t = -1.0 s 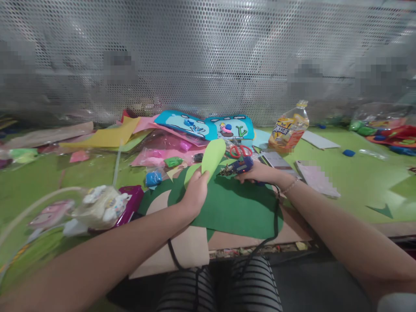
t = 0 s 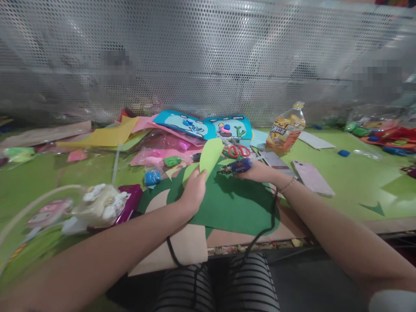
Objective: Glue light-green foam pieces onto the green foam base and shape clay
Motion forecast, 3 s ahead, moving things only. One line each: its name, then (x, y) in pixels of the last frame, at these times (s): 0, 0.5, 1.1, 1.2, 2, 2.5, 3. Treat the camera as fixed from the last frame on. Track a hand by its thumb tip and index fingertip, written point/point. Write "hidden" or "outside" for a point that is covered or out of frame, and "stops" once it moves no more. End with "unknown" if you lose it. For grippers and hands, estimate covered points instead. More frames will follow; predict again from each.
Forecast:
light-green rounded foam piece: (209, 159) (209, 159) (211, 159) (212, 159) (216, 163) stops
left hand: (208, 170)/(210, 168) (207, 171)/(209, 170) (208, 172)/(210, 168) (208, 171)/(211, 167) (213, 174)/(218, 169) (217, 176)/(220, 176) (220, 178)/(222, 175)

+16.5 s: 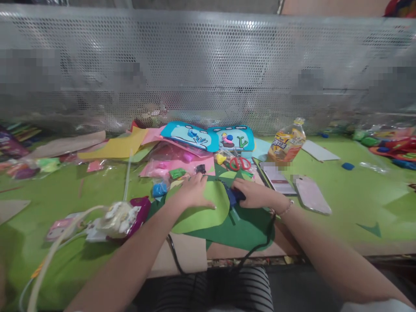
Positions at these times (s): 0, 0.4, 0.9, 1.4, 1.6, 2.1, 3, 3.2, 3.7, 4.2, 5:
light-green rounded foam piece: (204, 209) (205, 197) (210, 180) (175, 175) (174, 178) (188, 190) (191, 195) (191, 195) (191, 195) (192, 202) (191, 194)
dark blue hot glue gun: (237, 194) (239, 181) (249, 166) (250, 165) (238, 179) (237, 181) (237, 181) (237, 180) (239, 180) stops
left hand: (215, 207)/(207, 177) (199, 174)/(198, 175) (197, 171)/(197, 167) (183, 164)/(187, 166) (181, 164)/(188, 172) (197, 175)/(202, 180) (202, 176)/(205, 181) (203, 172)/(205, 180) (203, 175)/(205, 180) (204, 171)/(208, 176) (202, 172)/(203, 178)
right hand: (243, 202)/(234, 194) (243, 188)/(237, 181) (244, 176)/(246, 177) (242, 174)/(246, 179) (234, 188)/(239, 191) (235, 192)/(241, 190) (237, 192)/(239, 191) (233, 192)/(237, 193) (239, 191)/(243, 191) (236, 193)/(237, 193) (235, 189)/(242, 189)

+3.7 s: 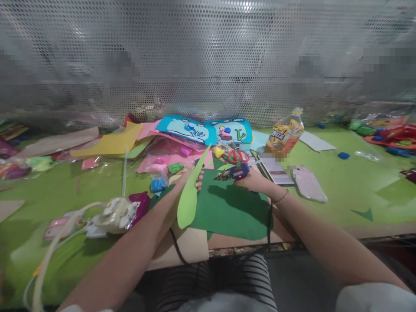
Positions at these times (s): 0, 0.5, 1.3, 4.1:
light-green rounded foam piece: (190, 189) (192, 195) (190, 188) (215, 188)
dark blue hot glue gun: (237, 172) (238, 172) (239, 170) (240, 184)
left hand: (202, 168)/(203, 173) (202, 165)/(206, 169) (201, 166)/(201, 172) (51, 248)/(48, 258)

